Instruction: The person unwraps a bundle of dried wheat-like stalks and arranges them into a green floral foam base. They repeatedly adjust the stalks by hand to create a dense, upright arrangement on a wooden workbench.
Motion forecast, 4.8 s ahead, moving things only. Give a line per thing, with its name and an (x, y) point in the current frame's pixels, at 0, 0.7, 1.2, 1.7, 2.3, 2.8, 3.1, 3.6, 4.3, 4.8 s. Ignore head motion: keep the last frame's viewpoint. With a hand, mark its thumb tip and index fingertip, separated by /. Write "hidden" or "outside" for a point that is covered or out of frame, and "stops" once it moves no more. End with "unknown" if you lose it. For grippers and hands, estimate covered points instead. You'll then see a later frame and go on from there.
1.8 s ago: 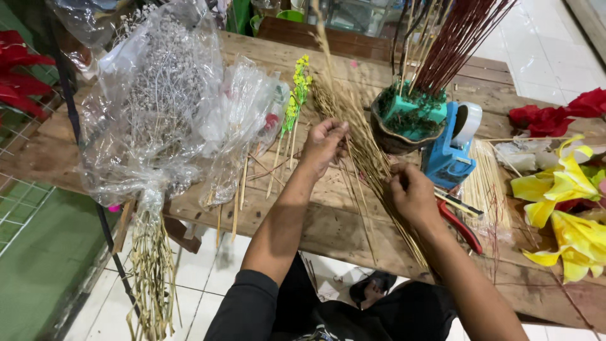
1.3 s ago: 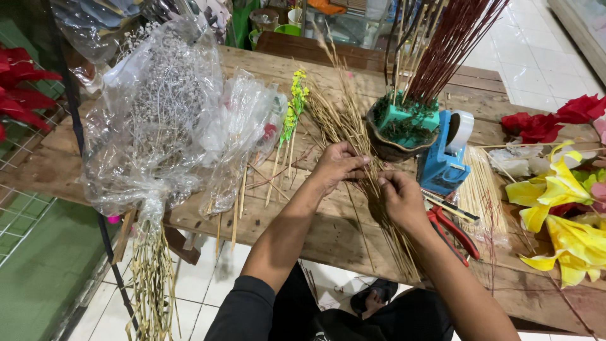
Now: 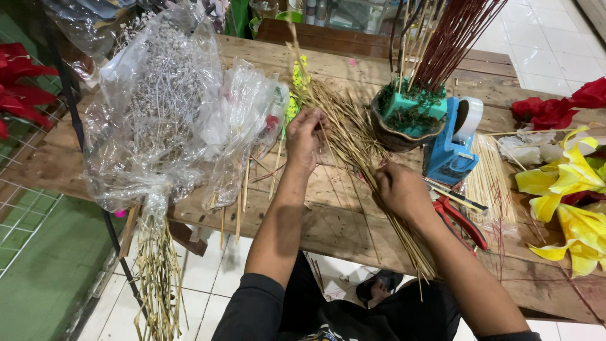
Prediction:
small bunch of dried wheat stalks: (318, 123) (345, 137) (337, 132) (342, 129) (369, 148) (369, 147) (370, 148) (356, 142) (345, 136) (344, 133)
left hand: (315, 111)/(320, 113) (343, 125)/(349, 129) (337, 127)/(343, 131) (346, 129)/(349, 123) (373, 149)/(369, 147) (372, 150)/(370, 148) (373, 148)/(371, 145) (357, 136)/(355, 140) (343, 130)/(343, 132) (344, 128)/(342, 130)
right hand: (382, 179)/(381, 175) (384, 179)/(387, 177) (404, 186)/(402, 181) (462, 185)/(462, 178) (392, 162)/(390, 159) (380, 169)/(377, 166) (380, 167)/(375, 166) (382, 195)/(379, 194) (400, 182)/(408, 179) (422, 165)/(422, 160)

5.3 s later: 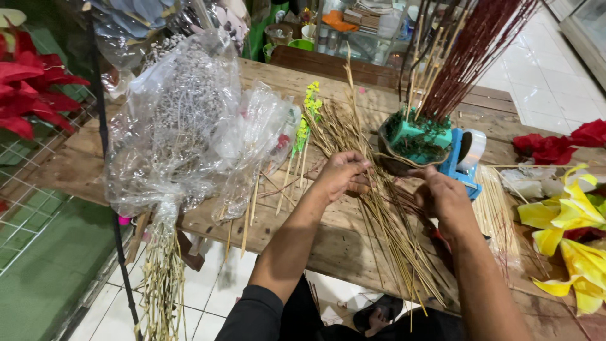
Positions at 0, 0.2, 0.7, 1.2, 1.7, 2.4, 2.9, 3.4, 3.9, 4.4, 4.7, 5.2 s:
small bunch of dried wheat stalks: (366, 163) (367, 165) (370, 162) (373, 165) (374, 163) (382, 174) (362, 164) (358, 163) (355, 159) stops
left hand: (367, 162)/(365, 163) (368, 162)/(366, 164) (369, 159)/(367, 161) (375, 161)/(371, 162) (375, 161)/(375, 162) (386, 179)/(384, 180) (362, 157)/(361, 158) (359, 155)/(358, 157) (355, 151)/(354, 153) (352, 150)/(347, 151) (356, 154)/(354, 156) (351, 152)/(349, 156)
right hand: (428, 170)/(410, 173) (420, 174)/(412, 175) (409, 165)/(404, 166) (376, 170)/(374, 168) (376, 173)/(373, 168) (377, 131)/(378, 133) (390, 143)/(393, 123) (403, 213)/(399, 216) (402, 197)/(411, 190) (437, 208)/(436, 212) (391, 186)/(390, 183) (396, 183)/(394, 182)

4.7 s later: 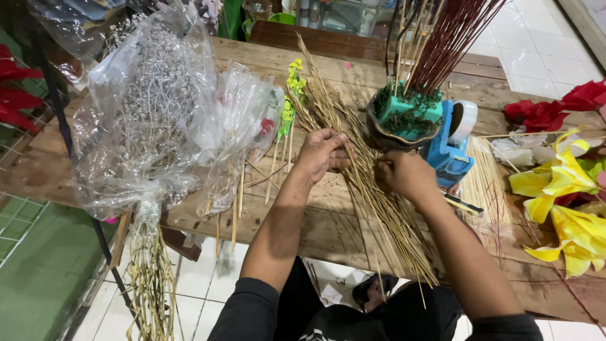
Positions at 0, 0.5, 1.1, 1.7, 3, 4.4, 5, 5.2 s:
small bunch of dried wheat stalks: (344, 142) (341, 141) (345, 142) (341, 140) (342, 140) (355, 142) (357, 144) (360, 145)
left hand: (345, 136)/(343, 139) (340, 135)/(338, 138) (345, 134)/(344, 136) (339, 131)/(339, 134) (339, 132)/(339, 134) (354, 142)/(355, 140) stops
right hand: (384, 167)/(382, 163) (388, 163)/(386, 162) (396, 157)/(390, 140) (409, 196)/(407, 197) (414, 181)/(413, 177) (464, 161)/(464, 159) (368, 151)/(370, 153) (366, 154)/(369, 151)

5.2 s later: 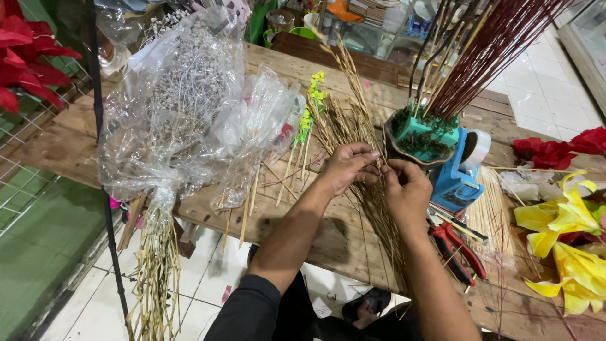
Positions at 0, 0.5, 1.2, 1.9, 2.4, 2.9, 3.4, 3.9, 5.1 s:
small bunch of dried wheat stalks: (379, 158) (379, 162) (377, 160) (377, 161) (378, 161) (367, 157) (367, 155) (373, 162) (379, 166)
left hand: (376, 152)/(375, 153) (379, 155)/(376, 155) (381, 154)/(376, 155) (378, 150)/(379, 156) (380, 153)/(382, 158) (364, 146)/(368, 148) (363, 145)/(368, 148) (370, 147)/(376, 150) (376, 152)/(377, 152)
right hand: (384, 168)/(388, 165) (385, 177)/(383, 175) (382, 173)/(377, 175) (379, 178)/(382, 173) (381, 171)/(382, 170) (413, 180)/(415, 176) (406, 195)/(400, 194) (384, 189)/(377, 171) (383, 187)/(379, 181)

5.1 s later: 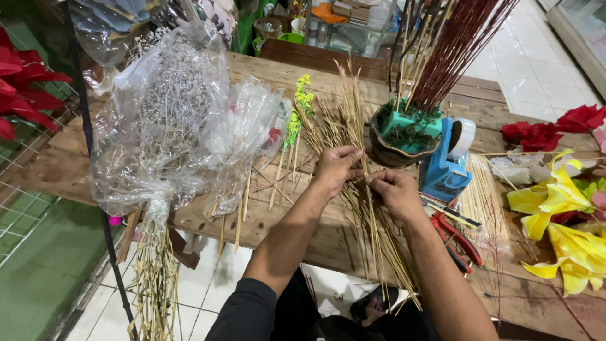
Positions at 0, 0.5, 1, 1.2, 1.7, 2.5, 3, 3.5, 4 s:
right hand: (369, 183)/(366, 178) (366, 176)/(366, 176) (372, 175)/(372, 176) (372, 178)/(371, 173) (370, 174)/(368, 173) (381, 168)/(378, 169) (377, 175)/(374, 178) (383, 165)/(380, 164) (371, 157)/(369, 155)

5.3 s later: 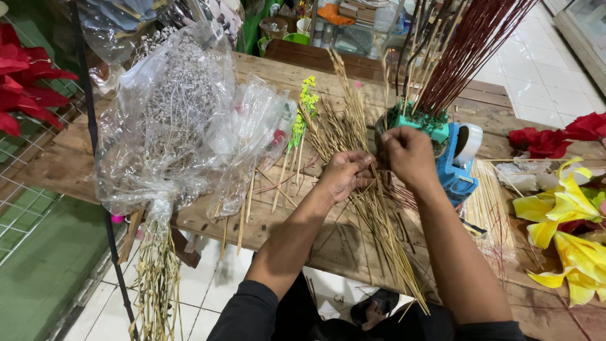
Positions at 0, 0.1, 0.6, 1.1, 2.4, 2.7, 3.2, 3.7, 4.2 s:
right hand: (381, 142)/(377, 140) (391, 135)/(388, 133) (427, 125)/(418, 121) (376, 147)/(371, 144) (379, 170)/(375, 168) (379, 170)/(375, 169) (374, 169)/(378, 166) (377, 168)/(377, 167) (376, 170)/(377, 162)

